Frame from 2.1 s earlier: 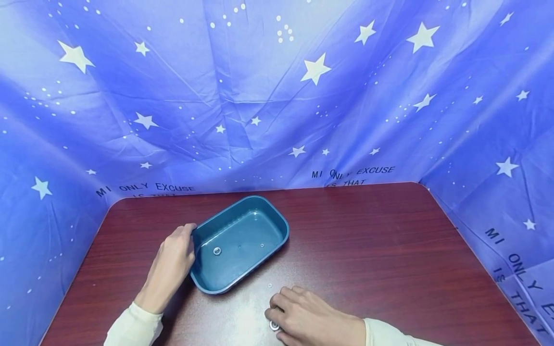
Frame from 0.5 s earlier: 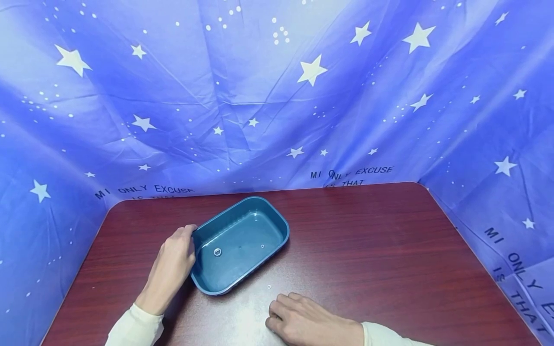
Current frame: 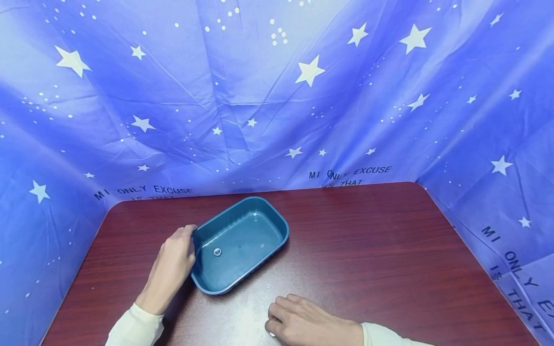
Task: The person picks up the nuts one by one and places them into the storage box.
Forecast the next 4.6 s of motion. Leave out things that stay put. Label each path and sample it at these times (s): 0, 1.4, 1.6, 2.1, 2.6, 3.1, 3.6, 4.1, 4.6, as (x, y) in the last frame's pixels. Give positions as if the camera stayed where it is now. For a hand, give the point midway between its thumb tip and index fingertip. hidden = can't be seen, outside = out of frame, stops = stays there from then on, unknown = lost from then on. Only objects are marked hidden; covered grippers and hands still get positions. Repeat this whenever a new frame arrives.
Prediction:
large silver hex nut: (273, 333) (271, 299) (271, 294) (270, 288) (271, 283) (269, 265) (269, 261) (268, 257) (267, 251)
right hand: (281, 338) (280, 300) (278, 294) (276, 288) (277, 282) (275, 266) (274, 261) (273, 256) (273, 251)

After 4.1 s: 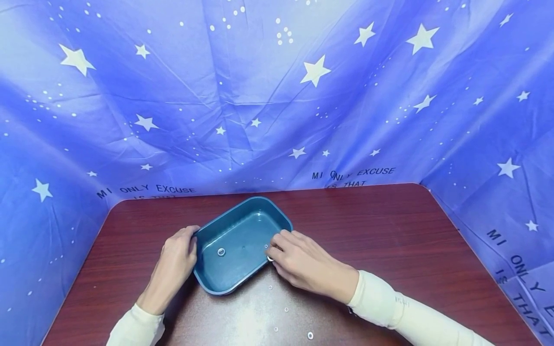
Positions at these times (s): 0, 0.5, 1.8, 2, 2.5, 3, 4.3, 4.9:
large silver hex nut: (271, 258) (270, 252) (269, 238) (268, 237) (268, 231) (267, 228) (268, 240) (268, 240)
right hand: (276, 258) (276, 252) (275, 239) (273, 238) (274, 233) (273, 229) (280, 221) (285, 217)

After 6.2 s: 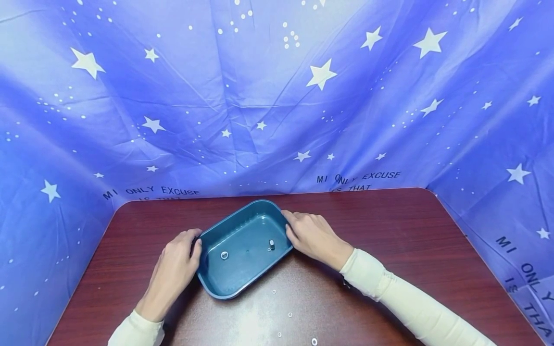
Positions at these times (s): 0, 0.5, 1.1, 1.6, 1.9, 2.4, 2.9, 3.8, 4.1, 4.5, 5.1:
left hand: (206, 236) (209, 237) (211, 241) (214, 242) (216, 244) (224, 253) (232, 262) (246, 277) (258, 290) (264, 294) (269, 299)

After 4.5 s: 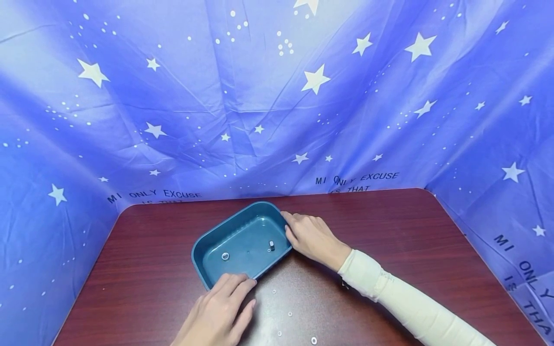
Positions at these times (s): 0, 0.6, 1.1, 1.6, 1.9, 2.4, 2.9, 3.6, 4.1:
left hand: (263, 292) (267, 297) (268, 299) (274, 310) (277, 315) (278, 329) (280, 335) (282, 345) outside

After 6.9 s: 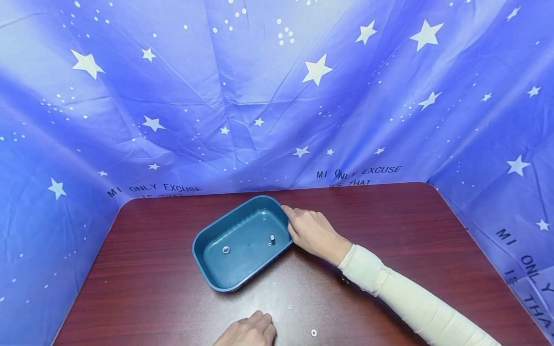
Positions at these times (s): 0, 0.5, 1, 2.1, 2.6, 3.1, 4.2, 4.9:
left hand: outside (275, 337) (265, 326) (263, 317) (262, 309) (260, 305) (249, 289) (246, 283)

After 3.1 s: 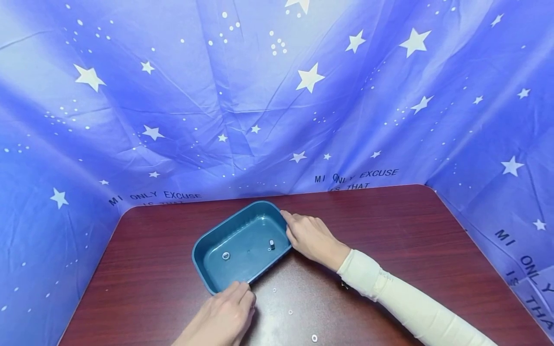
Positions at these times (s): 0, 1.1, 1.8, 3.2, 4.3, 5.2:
left hand: (258, 309) (247, 293) (245, 287) (238, 271) (237, 262) (237, 256)

